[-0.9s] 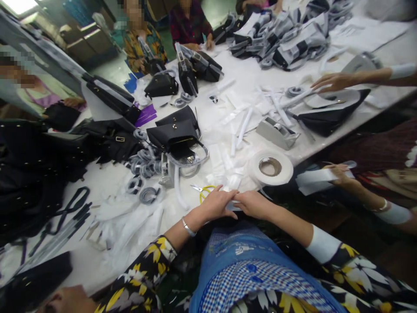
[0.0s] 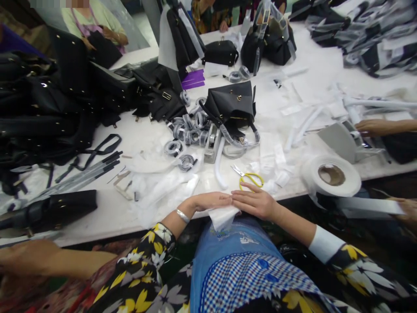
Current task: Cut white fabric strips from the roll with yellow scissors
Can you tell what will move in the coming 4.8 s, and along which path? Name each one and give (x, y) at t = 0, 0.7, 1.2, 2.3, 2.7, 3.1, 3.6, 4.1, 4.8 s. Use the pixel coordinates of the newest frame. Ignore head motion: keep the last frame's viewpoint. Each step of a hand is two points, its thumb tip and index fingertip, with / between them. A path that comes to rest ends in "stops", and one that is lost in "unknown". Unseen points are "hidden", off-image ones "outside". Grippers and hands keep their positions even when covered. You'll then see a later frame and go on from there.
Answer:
bunch of white fabric strips: (223, 216) (218, 203) (200, 197) (198, 194) (202, 195) (216, 196) (258, 187) (284, 192) (283, 191)
left hand: (233, 202)/(237, 204) (223, 202)/(224, 204) (198, 202)/(200, 201) (196, 201)/(197, 202) (201, 202)/(201, 200) (213, 201)/(212, 198) (254, 192)/(248, 187) (281, 195)/(271, 188) (280, 195)/(268, 189)
right hand: (240, 207)/(232, 205) (223, 192)/(218, 193) (202, 186)/(203, 188) (199, 187)/(201, 186) (206, 192)/(204, 189) (220, 192)/(220, 187) (269, 185)/(267, 182) (299, 192)/(298, 188) (297, 188)/(294, 183)

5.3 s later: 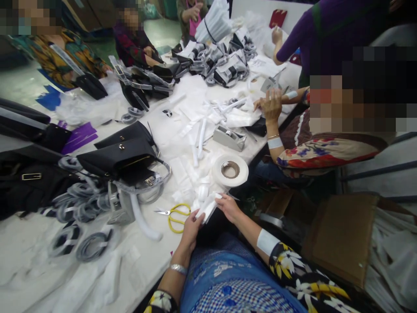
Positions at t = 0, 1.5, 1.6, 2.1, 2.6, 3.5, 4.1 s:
bunch of white fabric strips: (207, 207) (209, 202) (209, 202) (199, 211) (172, 239) (134, 279) (122, 284)
left hand: (205, 213)/(202, 209) (206, 208)/(204, 205) (206, 208)/(205, 205) (197, 220)/(195, 215) (171, 233)/(172, 225) (135, 273)/(140, 274) (122, 282)/(129, 278)
right hand: (215, 199)/(215, 195) (217, 201)/(209, 203) (214, 202)/(208, 204) (199, 206)/(198, 206) (168, 235)/(168, 234) (179, 225)/(175, 213) (172, 223)/(167, 208)

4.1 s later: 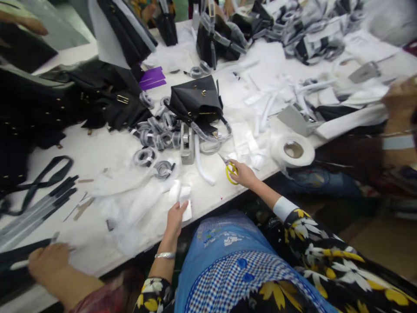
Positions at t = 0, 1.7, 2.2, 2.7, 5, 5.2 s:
bunch of white fabric strips: (186, 203) (230, 209) (232, 209) (234, 210) hidden hidden
yellow-handled scissors: (230, 170) (239, 255) (237, 254) (237, 257) hidden hidden
left hand: (189, 201)/(189, 202) (231, 210)/(228, 209) unknown
right hand: (232, 175)/(229, 162) (238, 255)/(238, 247) (236, 253)/(232, 250) (235, 254)/(232, 252) unknown

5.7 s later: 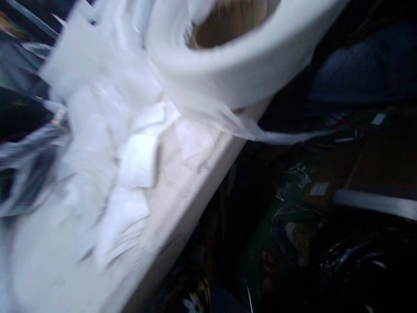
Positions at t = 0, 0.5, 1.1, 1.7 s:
roll of white fabric: (231, 39) (231, 39) (234, 34) (236, 70)

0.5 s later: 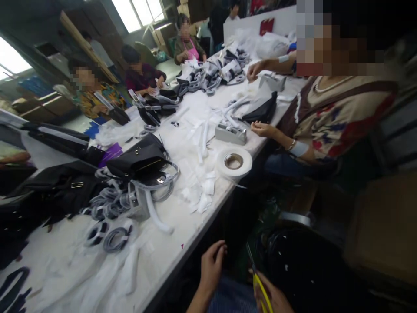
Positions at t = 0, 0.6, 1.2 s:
yellow-handled scissors: (258, 280) (281, 216) (277, 189)
left hand: (223, 249)/(224, 243) (245, 182)/(236, 169) (234, 178)/(238, 166)
right hand: (252, 284)/(249, 271) (266, 211)/(270, 212) (264, 185)/(269, 192)

